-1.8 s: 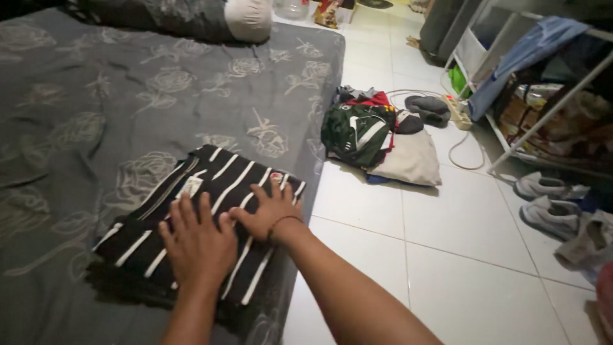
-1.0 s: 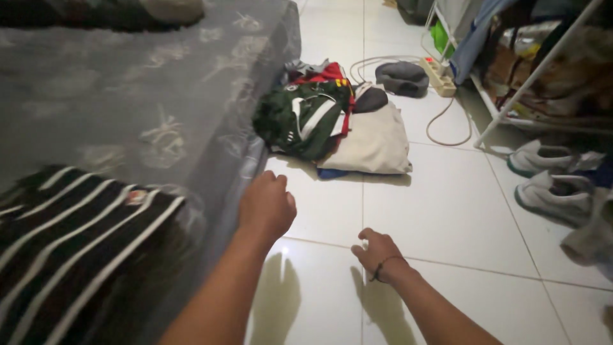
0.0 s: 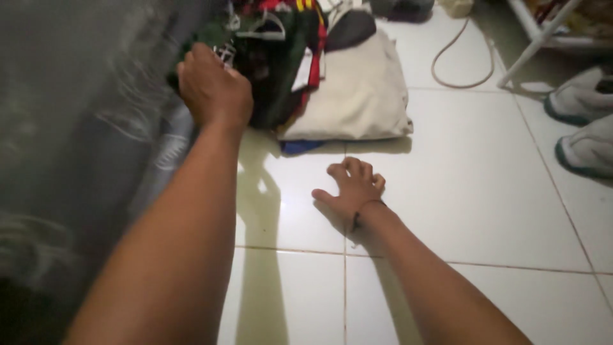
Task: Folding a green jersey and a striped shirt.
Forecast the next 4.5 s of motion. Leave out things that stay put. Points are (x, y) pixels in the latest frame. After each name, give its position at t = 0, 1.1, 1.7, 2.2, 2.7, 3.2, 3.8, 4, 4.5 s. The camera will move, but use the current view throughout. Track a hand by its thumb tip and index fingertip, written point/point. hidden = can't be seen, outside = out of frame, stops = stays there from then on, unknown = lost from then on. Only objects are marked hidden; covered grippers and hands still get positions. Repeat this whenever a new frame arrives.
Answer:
green jersey with white trim: (257, 65) outside hidden hidden hidden hidden hidden hidden hidden
right hand: (316, 198)/(331, 170) outside unknown

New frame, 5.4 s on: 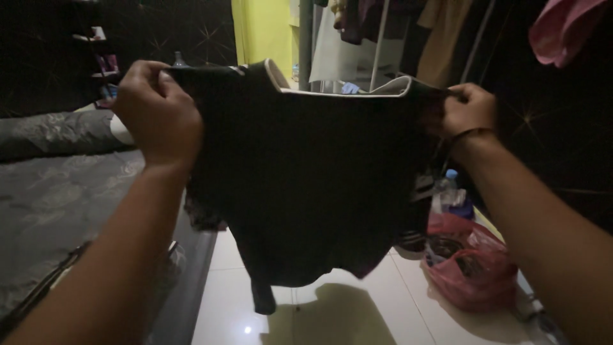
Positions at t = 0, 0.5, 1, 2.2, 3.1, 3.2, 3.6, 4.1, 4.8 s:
green jersey with white trim: (306, 177) (310, 199) (305, 212) (289, 209) (299, 205) (306, 213) (316, 241) (310, 225) (307, 268)
left hand: (163, 72)/(169, 71) (167, 83)/(172, 88) (159, 114)/(169, 106) (159, 108)/(157, 101) (171, 98)/(170, 95) (181, 114)/(178, 110) (201, 181)/(189, 172) (246, 175)/(244, 160) (262, 252)/(247, 238)
right hand: (444, 96)/(442, 89) (449, 105)/(451, 102) (439, 113)/(441, 106) (422, 117)/(417, 113) (465, 122)/(475, 114) (456, 134)/(466, 119) (458, 172)/(475, 167) (373, 167)/(374, 163) (337, 234)/(343, 215)

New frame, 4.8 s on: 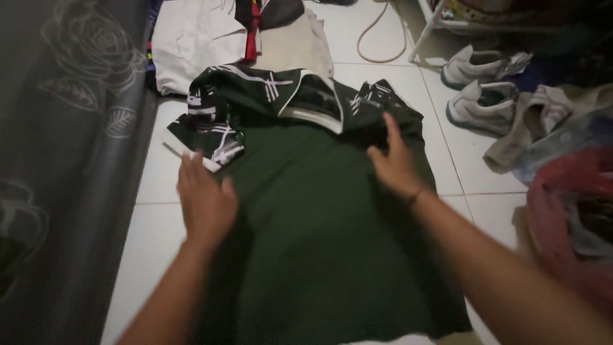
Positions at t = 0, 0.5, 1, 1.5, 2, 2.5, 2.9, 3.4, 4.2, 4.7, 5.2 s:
green jersey with white trim: (311, 211) (316, 223) (316, 231) (315, 263) (314, 306) (320, 293) (314, 256) (332, 241) (309, 214) stops
left hand: (227, 178)/(195, 151) (231, 310)/(199, 290) (203, 334)/(195, 320) outside outside (204, 272)/(197, 267) (260, 192)/(264, 166) (253, 133)/(254, 130) (230, 161)/(222, 153) (178, 144)/(159, 124) (154, 141)/(140, 141)
right hand: (370, 149)/(388, 112) (415, 284)/(434, 267) (460, 298)/(459, 292) (474, 326)/(472, 330) (478, 339)/(474, 328) (427, 265)/(420, 239) (373, 202)/(348, 171) (387, 145)/(385, 144) (408, 129)/(408, 114) (442, 126)/(454, 117) (412, 132)/(431, 127)

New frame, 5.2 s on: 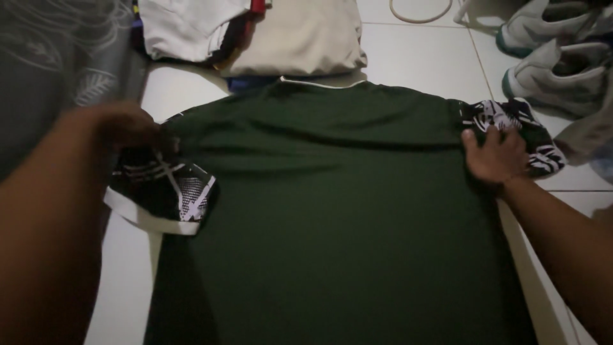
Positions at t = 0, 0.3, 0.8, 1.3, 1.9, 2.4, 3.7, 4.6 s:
green jersey with white trim: (330, 216) (337, 213) (339, 220) (326, 229) stops
left hand: (147, 131)/(130, 130) (112, 116)/(97, 115) (123, 107)/(112, 106) (153, 94)/(149, 68) (305, 118)/(282, 85) (327, 178)/(293, 140) outside outside/(360, 330)
right hand: (468, 132)/(492, 126) (462, 139)/(493, 126) (460, 143)/(491, 130) (467, 122)/(484, 116) (379, 113)/(400, 84) (414, 203)/(440, 176) outside outside

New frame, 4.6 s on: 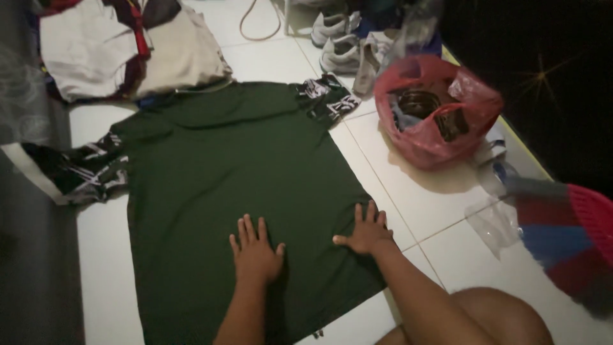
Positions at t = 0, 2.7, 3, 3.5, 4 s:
green jersey with white trim: (244, 201) (222, 194) (220, 198) (225, 212) (223, 205)
left hand: (281, 245)/(259, 217) (299, 241)/(297, 237) (285, 243)/(289, 232) (287, 249)/(272, 227) (288, 259)/(278, 249)
right hand: (334, 239)/(360, 203) (206, 143)/(206, 130) (255, 174)/(259, 171) (309, 269)/(312, 252) (314, 300)/(317, 291)

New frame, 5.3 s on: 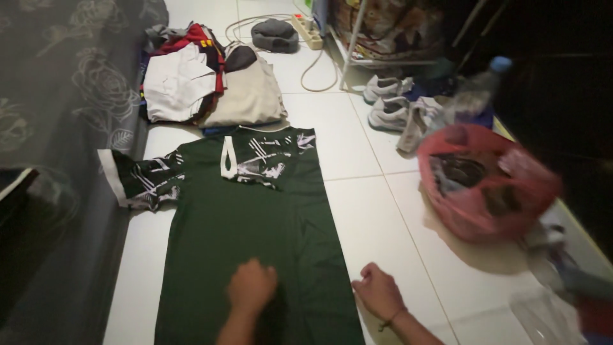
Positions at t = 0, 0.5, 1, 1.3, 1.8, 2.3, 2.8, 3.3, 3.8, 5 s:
green jersey with white trim: (254, 240) (254, 240) (260, 219) (253, 229) (253, 229) (253, 229) (253, 229) (253, 229) (256, 232) (251, 234)
left hand: (271, 273)/(266, 285) (241, 152)/(222, 148) (235, 153)/(228, 151) (241, 151)/(232, 145) (306, 226)/(303, 204) (302, 220)/(298, 199) (295, 228)/(281, 204) (214, 237)/(195, 217) (162, 195)/(146, 197) (119, 206)/(100, 204)
right hand: (353, 283)/(361, 279) (309, 155)/(312, 152) (279, 164)/(289, 143) (294, 178)/(299, 164) (299, 287)/(306, 256) (306, 234)/(311, 215) (307, 239)/(315, 218) (303, 250)/(313, 224) stops

